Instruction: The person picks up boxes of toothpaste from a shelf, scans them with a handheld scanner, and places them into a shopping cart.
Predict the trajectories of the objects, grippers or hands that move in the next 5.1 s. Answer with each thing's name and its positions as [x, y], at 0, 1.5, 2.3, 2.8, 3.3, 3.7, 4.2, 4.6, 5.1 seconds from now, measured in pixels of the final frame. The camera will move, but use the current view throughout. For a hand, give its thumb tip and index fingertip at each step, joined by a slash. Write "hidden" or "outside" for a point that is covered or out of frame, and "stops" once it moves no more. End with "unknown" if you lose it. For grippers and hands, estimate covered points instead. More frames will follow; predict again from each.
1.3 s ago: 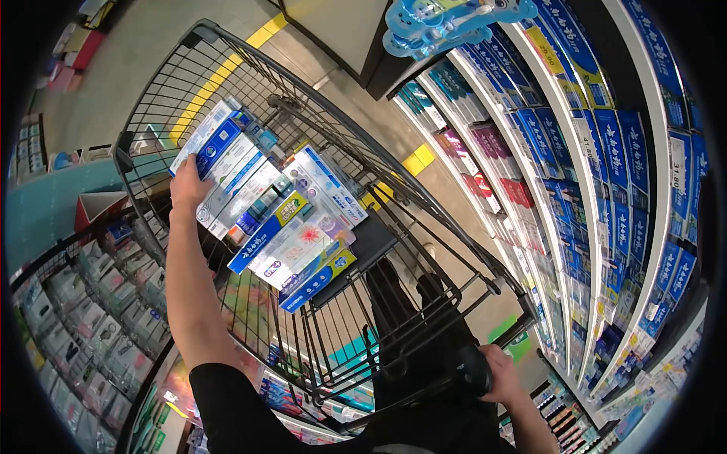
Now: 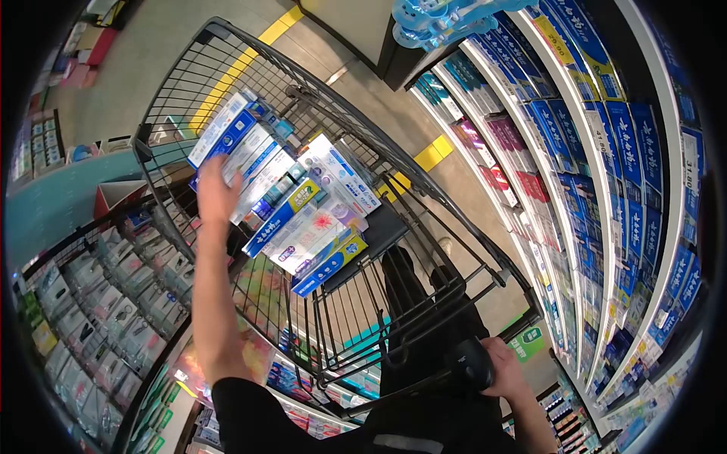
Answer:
left hand: [240, 174]/[224, 155] [282, 231]/[268, 212] [284, 229]/[270, 210] [321, 272]/[311, 257] [330, 279]/[318, 259] [285, 240]/[273, 231] [287, 228]/[275, 204] [286, 227]/[271, 205] [335, 277]/[319, 255]
right hand: [472, 381]/[477, 353] [463, 382]/[463, 360] stops

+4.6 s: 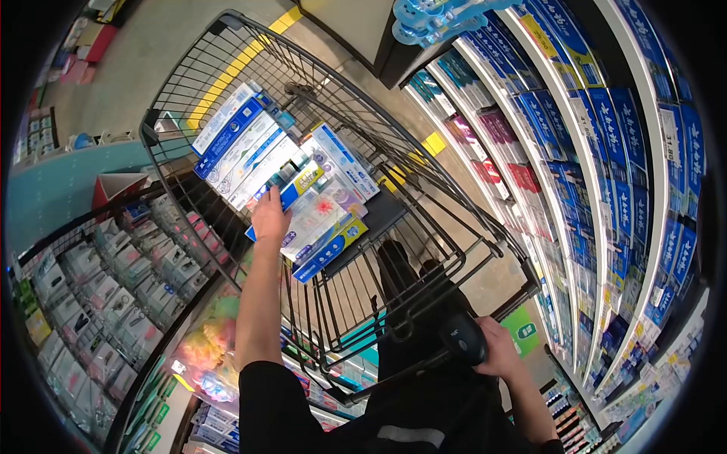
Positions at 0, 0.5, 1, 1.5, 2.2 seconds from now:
blue and yellow toothpaste box: [331, 250] [331, 250] [330, 244] [329, 244] [325, 271]
left hand: [288, 212]/[275, 190] [336, 261]/[321, 239] [328, 260]/[319, 238] [327, 260]/[318, 238] [330, 283]/[323, 257]

